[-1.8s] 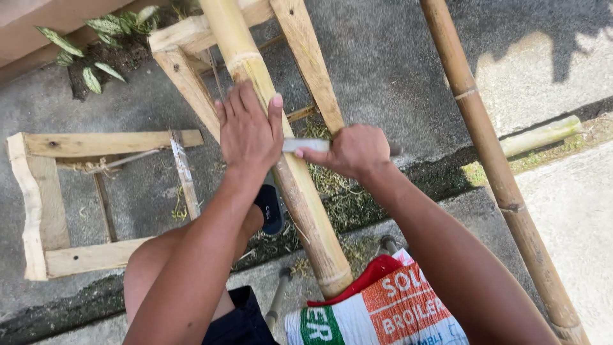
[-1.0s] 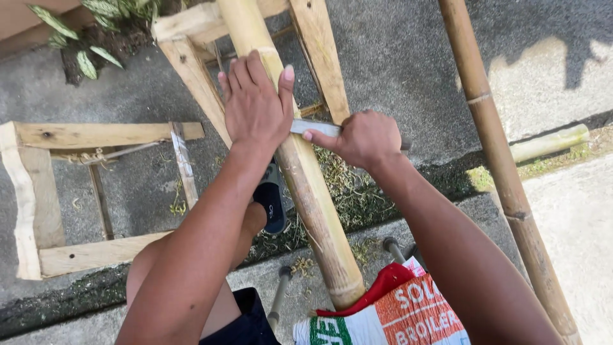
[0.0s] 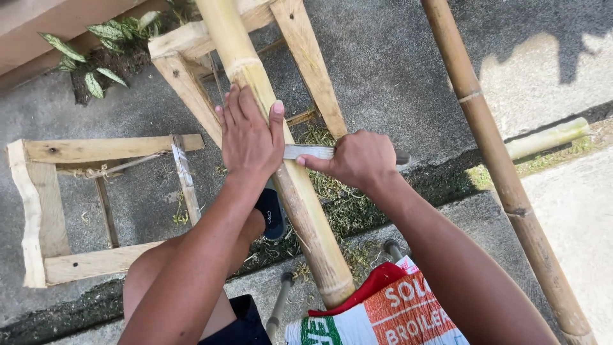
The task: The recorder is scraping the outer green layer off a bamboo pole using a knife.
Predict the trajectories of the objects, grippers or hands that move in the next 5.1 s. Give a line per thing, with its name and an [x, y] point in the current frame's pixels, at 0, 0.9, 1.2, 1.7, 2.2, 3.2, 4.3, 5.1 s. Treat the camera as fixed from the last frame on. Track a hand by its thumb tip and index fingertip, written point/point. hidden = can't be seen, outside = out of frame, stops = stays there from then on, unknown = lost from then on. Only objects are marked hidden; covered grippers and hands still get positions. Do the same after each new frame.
steel knife with dark handle: [322, 152] [335, 165] [329, 142] [329, 146] [320, 116] [307, 84] [308, 62] [463, 208]
thick pale yellow-green bamboo pole: [261, 101] [267, 104] [267, 95] [265, 96] [264, 89] [274, 100] [280, 86] [212, 70]
left hand: [277, 102]/[245, 85] [287, 121]/[257, 100] [281, 94]/[248, 77] [278, 94]/[250, 81] [270, 64]/[245, 52] [257, 32]/[243, 30] outside [348, 277]/[334, 257]
right hand: [302, 164]/[353, 175] [317, 179]/[370, 182] [309, 157]/[361, 165] [309, 154]/[359, 160] [303, 128]/[354, 140] [287, 95]/[337, 108] [287, 75]/[335, 97] [458, 218]/[449, 262]

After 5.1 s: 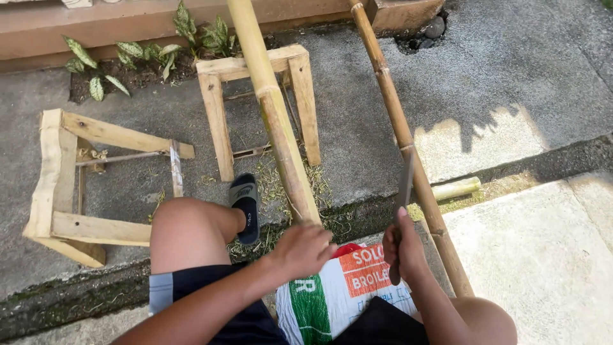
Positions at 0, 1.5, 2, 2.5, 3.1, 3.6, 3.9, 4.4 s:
steel knife with dark handle: [403, 203] [323, 240] [324, 240] [326, 240] [324, 227] [328, 231] [333, 226] [334, 228]
thick pale yellow-green bamboo pole: [270, 103] [267, 121] [265, 116] [265, 115] [276, 118] [277, 113] [281, 115] [285, 121]
left hand: [333, 249]/[320, 241] [299, 214]/[281, 197] [300, 213]/[277, 194] [301, 215]/[279, 197] [302, 202]/[284, 185] [307, 203]/[288, 186] [309, 204]/[290, 187] [312, 203]/[294, 187]
right hand: [401, 209]/[396, 240] [307, 247]/[341, 250] [310, 249]/[344, 252] [312, 251]/[344, 252] [311, 239]/[344, 241] [319, 246]/[354, 243] [322, 243]/[355, 242] [323, 242]/[355, 244]

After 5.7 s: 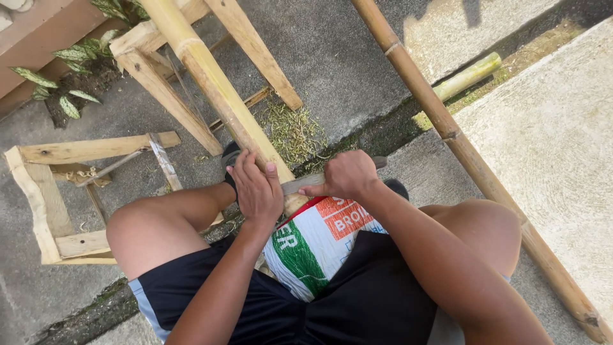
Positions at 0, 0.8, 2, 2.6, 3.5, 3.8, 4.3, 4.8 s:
steel knife with dark handle: [313, 181] [308, 171] [302, 176] [307, 176] [293, 154] [302, 170] [306, 167] [296, 160]
left hand: [270, 160]/[253, 148] [260, 149]/[245, 138] [257, 149]/[245, 139] [261, 151]/[247, 139] [252, 130]/[236, 120] [258, 145]/[242, 133] [267, 146]/[250, 136] [261, 136]/[243, 126]
right hand: [301, 196]/[346, 189] [292, 188]/[339, 183] [288, 189]/[330, 187] [294, 187]/[335, 187] [278, 169]/[323, 169] [289, 183]/[332, 181] [292, 182]/[335, 179] [284, 175]/[327, 172]

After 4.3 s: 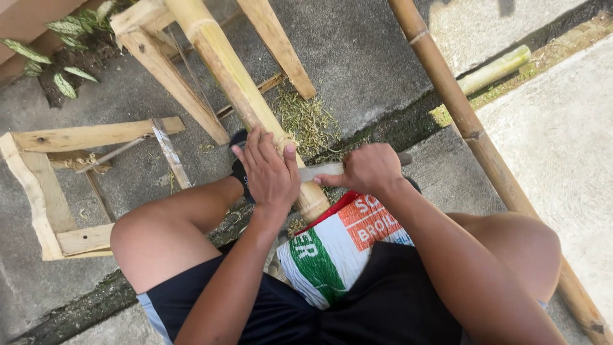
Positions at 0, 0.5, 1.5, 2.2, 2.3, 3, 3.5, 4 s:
steel knife with dark handle: [330, 171] [320, 162] [328, 172] [330, 165] [327, 167] [318, 147] [315, 140] [319, 151]
thick pale yellow-green bamboo pole: [224, 65] [226, 73] [228, 68] [244, 77] stops
left hand: [291, 148]/[271, 135] [285, 137]/[263, 124] [263, 146]/[252, 130] [275, 183]/[274, 168] [284, 171]/[287, 160] [276, 126]/[276, 132] [269, 118]/[274, 125] [260, 128]/[275, 126]
right hand: [316, 187]/[360, 184] [306, 178]/[351, 175] [332, 186]/[356, 176] [340, 175]/[359, 177] [329, 177]/[359, 178] [311, 159]/[350, 157] [308, 153]/[350, 156] [311, 161]/[355, 161]

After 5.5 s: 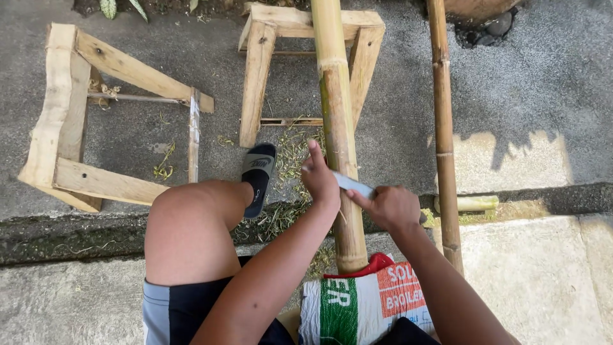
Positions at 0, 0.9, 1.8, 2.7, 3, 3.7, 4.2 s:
steel knife with dark handle: [354, 187] [354, 170] [359, 142] [364, 140] [357, 105] stops
left hand: [310, 140]/[325, 155] [312, 122]/[320, 136] [319, 98]/[322, 114] [322, 88]/[327, 109] [315, 58]/[314, 85] [317, 55]/[324, 81] [319, 55]/[318, 80]
right hand: [347, 192]/[378, 208] [343, 174]/[372, 193] [348, 155]/[379, 173] [357, 144]/[390, 166] [347, 112]/[383, 138] [349, 112]/[385, 135] [352, 108]/[387, 131]

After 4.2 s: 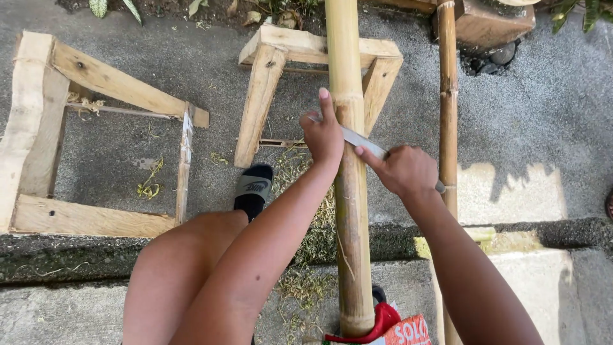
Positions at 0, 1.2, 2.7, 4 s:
steel knife with dark handle: [366, 145] [366, 211] [365, 213] [364, 177]
left hand: [324, 89]/[318, 110] [331, 163]/[315, 170] [331, 167]/[310, 170] [336, 123]/[310, 134]
right hand: [356, 149]/[391, 175] [360, 220]/[388, 244] [355, 223]/[385, 242] [359, 182]/[395, 212]

